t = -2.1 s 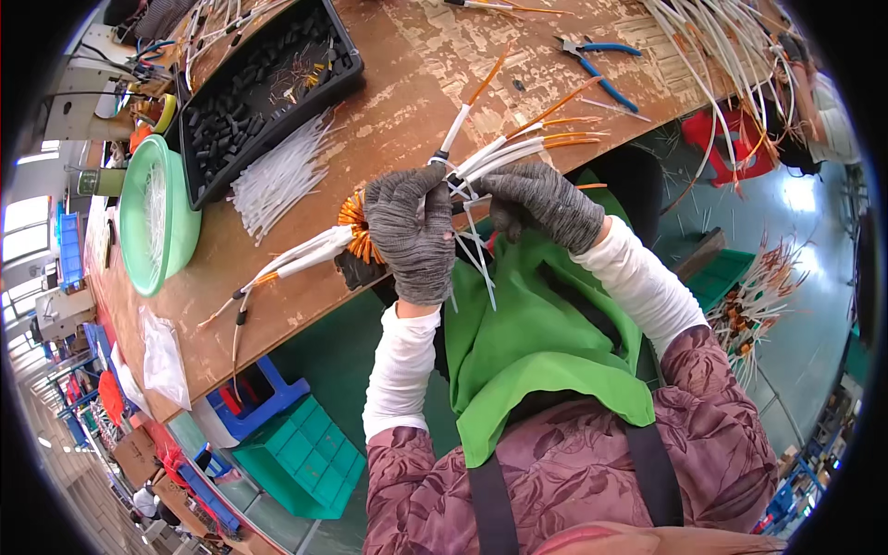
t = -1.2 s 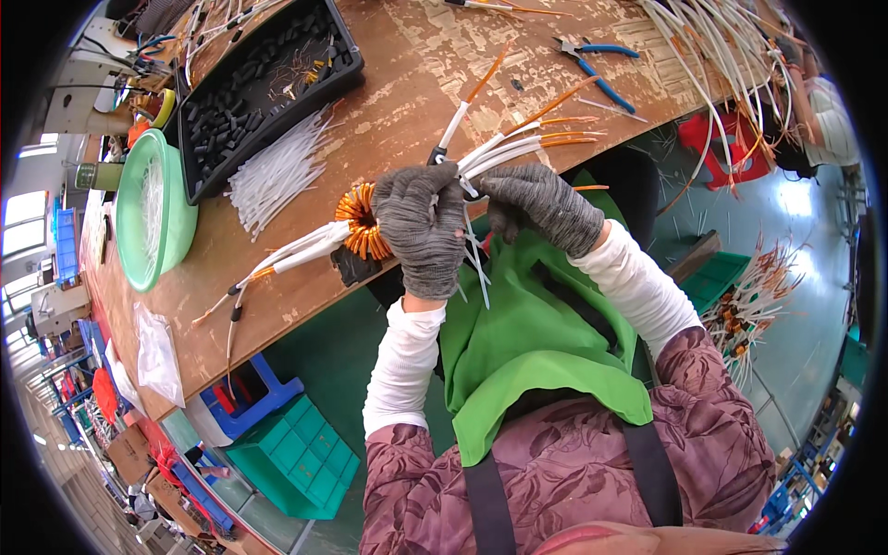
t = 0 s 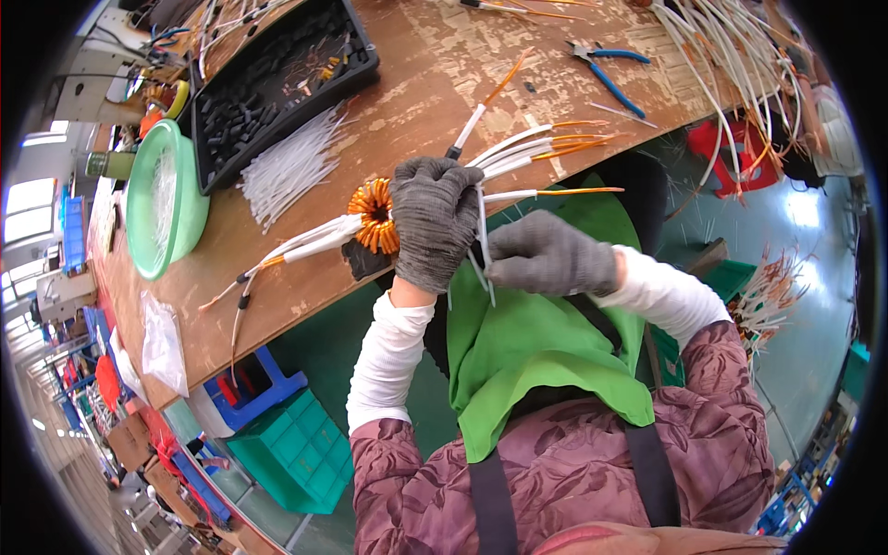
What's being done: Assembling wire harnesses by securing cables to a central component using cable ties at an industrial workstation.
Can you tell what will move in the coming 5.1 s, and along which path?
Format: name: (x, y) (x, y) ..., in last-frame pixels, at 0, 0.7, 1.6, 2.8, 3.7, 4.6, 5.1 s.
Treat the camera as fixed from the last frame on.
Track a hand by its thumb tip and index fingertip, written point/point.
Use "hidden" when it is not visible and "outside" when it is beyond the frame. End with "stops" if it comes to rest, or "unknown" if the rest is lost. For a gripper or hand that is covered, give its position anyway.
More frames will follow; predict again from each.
white cable tie: (483, 229) (481, 197) (508, 234) stops
white cable tie: hidden hidden hidden (310, 171) (386, 163) (437, 178) (448, 179)
left hand: (474, 190)/(475, 174) (487, 193)/(487, 179) (273, 189)/(266, 184) (316, 184)/(326, 187) (397, 160)/(401, 158) (421, 183)/(419, 170) (452, 186)/(448, 172)
right hand: (500, 276)/(502, 274) (485, 212)/(491, 216) (502, 176)/(507, 171) (376, 209)/(377, 241) (474, 161)/(461, 166) (473, 174)/(463, 186) (473, 182)/(463, 188)

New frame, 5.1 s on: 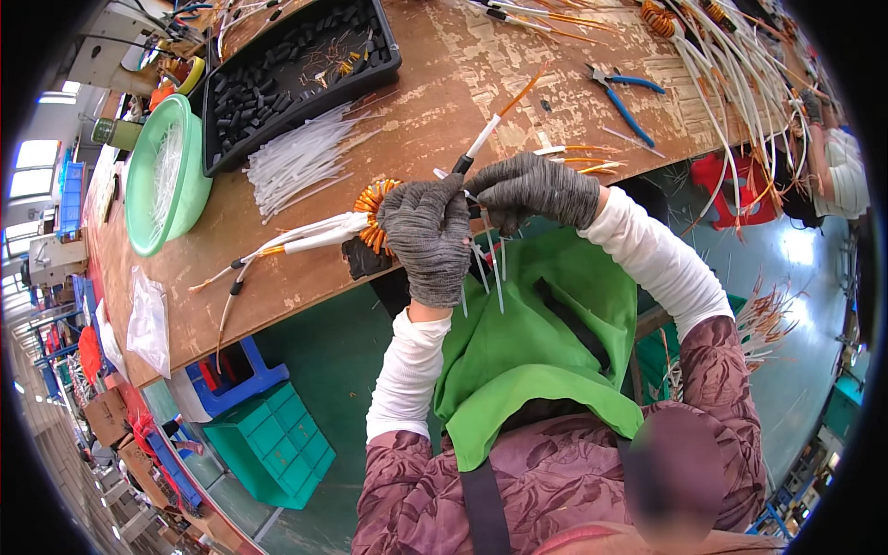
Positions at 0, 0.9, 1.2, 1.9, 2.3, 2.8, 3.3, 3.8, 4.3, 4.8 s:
copper toroidal coil with white-sleeved leads: (382, 216) (392, 212) (392, 210) (405, 205) (403, 215) (389, 220) stops
white cable tie: (458, 187) (488, 239) stops
white cable tie: hidden hidden hidden (335, 82) (361, 150) (394, 181) (429, 136) (456, 155) (481, 171) (481, 175)
left hand: (461, 194)/(460, 181) (329, 161)/(327, 146) (334, 125)/(339, 112) (336, 90)/(335, 82) (352, 159)/(370, 139) (417, 180)/(422, 166) (438, 133)/(450, 132) (441, 167)/(455, 151) (465, 169)/(465, 151) (465, 171)/(466, 156)
right hand: (484, 193)/(471, 197) (515, 198)/(512, 220) (522, 213)/(520, 226) (539, 199)/(530, 202) (445, 210)/(432, 231) (483, 196)/(481, 192) (497, 161)/(481, 170) (500, 172)/(486, 186) (502, 178)/(480, 191) (505, 181)/(489, 196)

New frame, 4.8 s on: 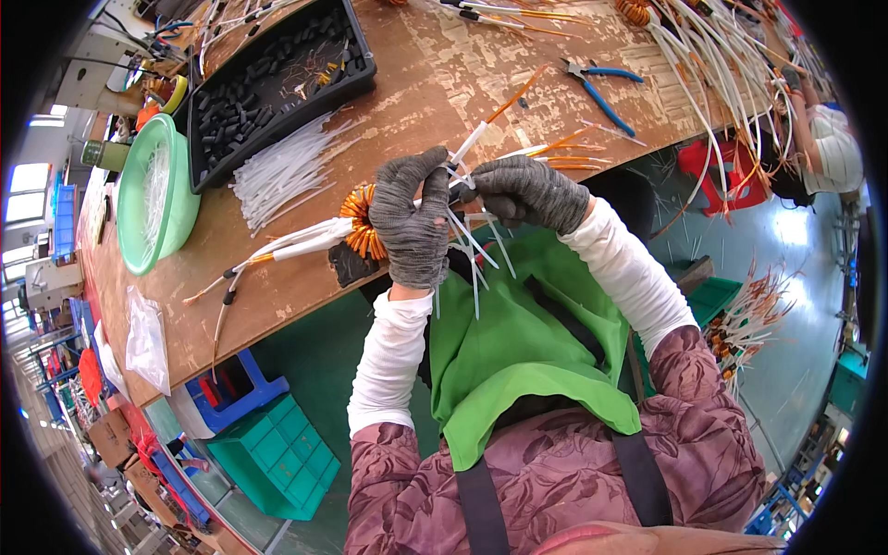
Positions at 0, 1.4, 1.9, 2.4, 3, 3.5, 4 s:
blue-handled cutters: (595, 83) (595, 83) (595, 83) (595, 83) (655, 52) (508, 178) (506, 179)
white cable tie: (459, 176) (458, 180) (491, 232) hidden hidden hidden hidden
bunch of white cable tie tails: hidden hidden hidden (419, 177) (408, 134) (411, 122) (409, 123)
left hand: (444, 173)/(443, 158) (466, 186)/(463, 169) (468, 249)/(457, 167) (462, 172)/(461, 171) (459, 141)/(472, 151) (462, 133)/(474, 148) (456, 129)/(473, 145)
right hand: (484, 180)/(469, 197) (445, 242)/(444, 231) (520, 209)/(513, 137) (594, 105)/(610, 51) (652, 75)/(642, 54) (547, 182)/(511, 138) (540, 184)/(517, 152)

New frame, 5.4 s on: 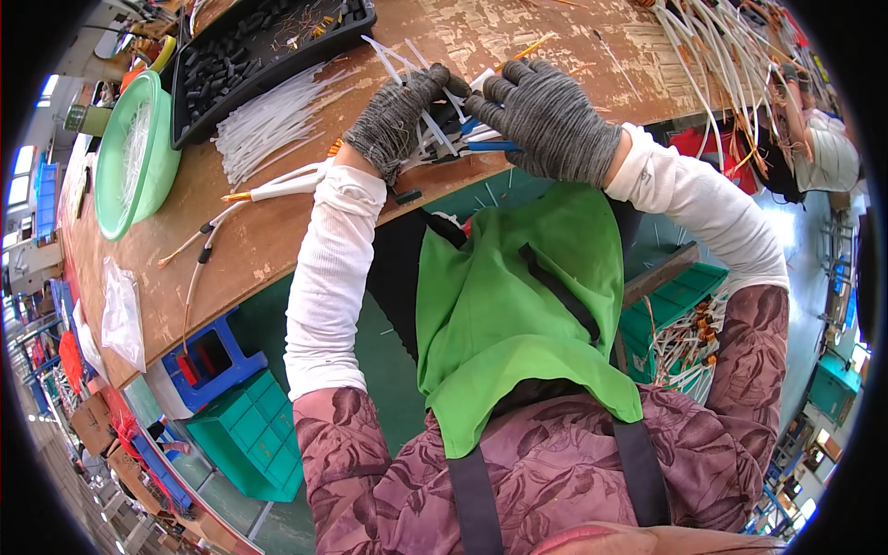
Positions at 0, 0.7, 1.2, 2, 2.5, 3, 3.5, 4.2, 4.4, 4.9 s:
copper toroidal coil with white-sleeved leads: (352, 162) (359, 165) (364, 166) (364, 171) (370, 168) (358, 167) (358, 167) (356, 168) (358, 171) (338, 190)
blue-handled cutters: (476, 136) (519, 114) (513, 121) (480, 119) (513, 94) (543, 90) (612, 61) (624, 64) stops
bunch of white cable tie tails: (416, 92) (415, 92) (404, 95) (402, 97) (404, 96) (393, 99) hidden hidden hidden hidden
left hand: (449, 79)/(460, 90) (438, 69)/(461, 91) (415, 63)/(445, 79) (404, 64)/(442, 78) (411, 62)/(442, 79) (401, 73)/(426, 81) (115, 173)/(84, 175) (363, 231)/(352, 146) (364, 230)/(352, 149) (284, 156)/(309, 170)
right hand: (513, 134)/(476, 95) (555, 125)/(532, 73) (547, 138)/(528, 95) (515, 116)/(498, 90) (550, 102)/(530, 58) (574, 96)/(560, 73) (627, 50)/(637, 30) (499, 369)/(504, 356) (484, 388)/(486, 376) (500, 380)/(500, 368)

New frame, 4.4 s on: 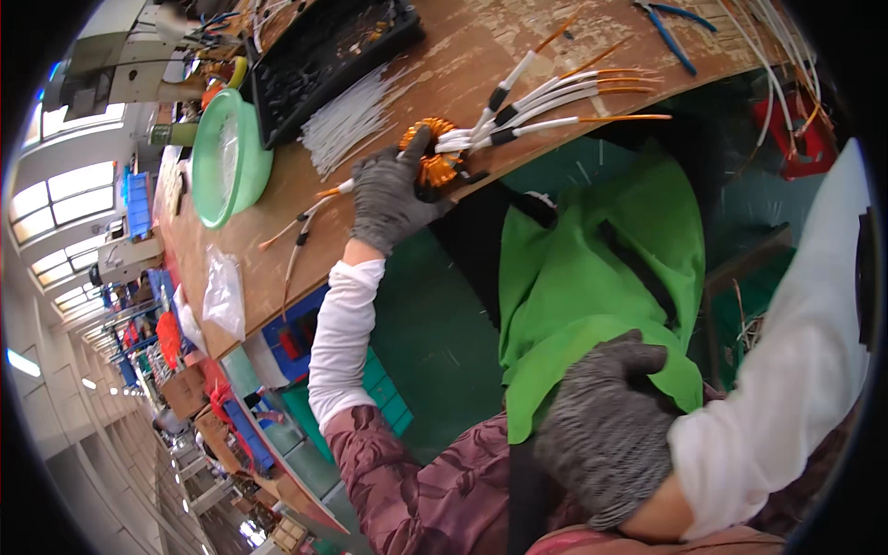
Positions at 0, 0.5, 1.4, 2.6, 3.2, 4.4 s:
copper toroidal coil with white-sleeved leads: (433, 151) (417, 169) (398, 141) (405, 135) (412, 149) (460, 155)
left hand: (445, 204)/(427, 132) (365, 144)/(392, 154) (497, 65)/(493, 63) (515, 57)/(519, 67) (525, 72)/(524, 79) (565, 69)/(556, 67)
right hand: (541, 347)/(545, 336) (558, 341)/(559, 330) (651, 282)/(646, 266) outside (556, 23)/(570, 15) (372, 29)/(371, 21)

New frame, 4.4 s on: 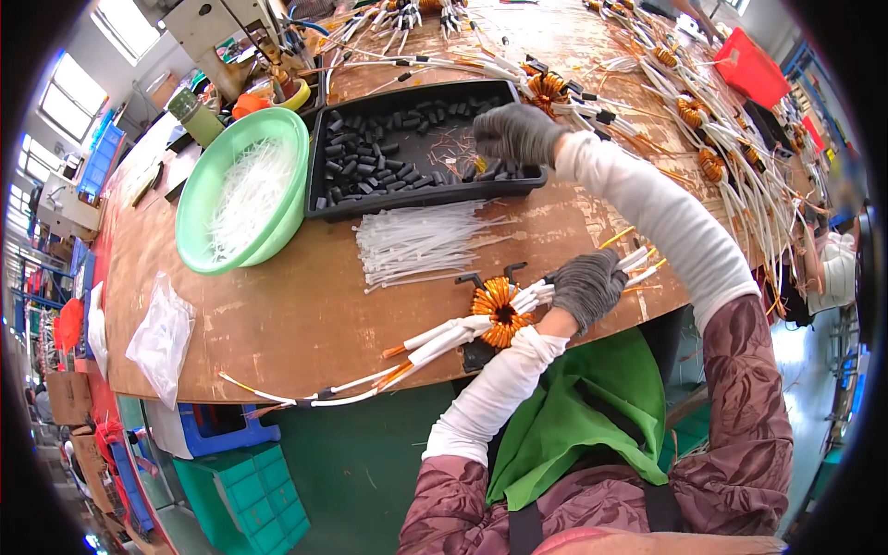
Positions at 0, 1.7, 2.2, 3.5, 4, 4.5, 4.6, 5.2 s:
copper toroidal coil with white-sleeved leads: (501, 312) (485, 320) (497, 306) (499, 304) (499, 304) (513, 304) (516, 304) (508, 305)
short black sleeve: hidden hidden (716, 234) (660, 256) (638, 275) (604, 287) stops
left hand: (627, 273)/(616, 266) (601, 299)/(591, 286) (607, 264)/(599, 263) (599, 263)/(591, 262) (601, 265)/(594, 267) (605, 255)/(597, 256) (606, 255)/(600, 257) (606, 264)/(600, 266)
right hand: (487, 155)/(488, 145) (403, 145)/(411, 136) (731, 224)/(722, 233) (668, 262)/(658, 261) (650, 274)/(640, 274) (613, 297)/(605, 299) (652, 296)/(639, 302) (706, 150)/(692, 156)

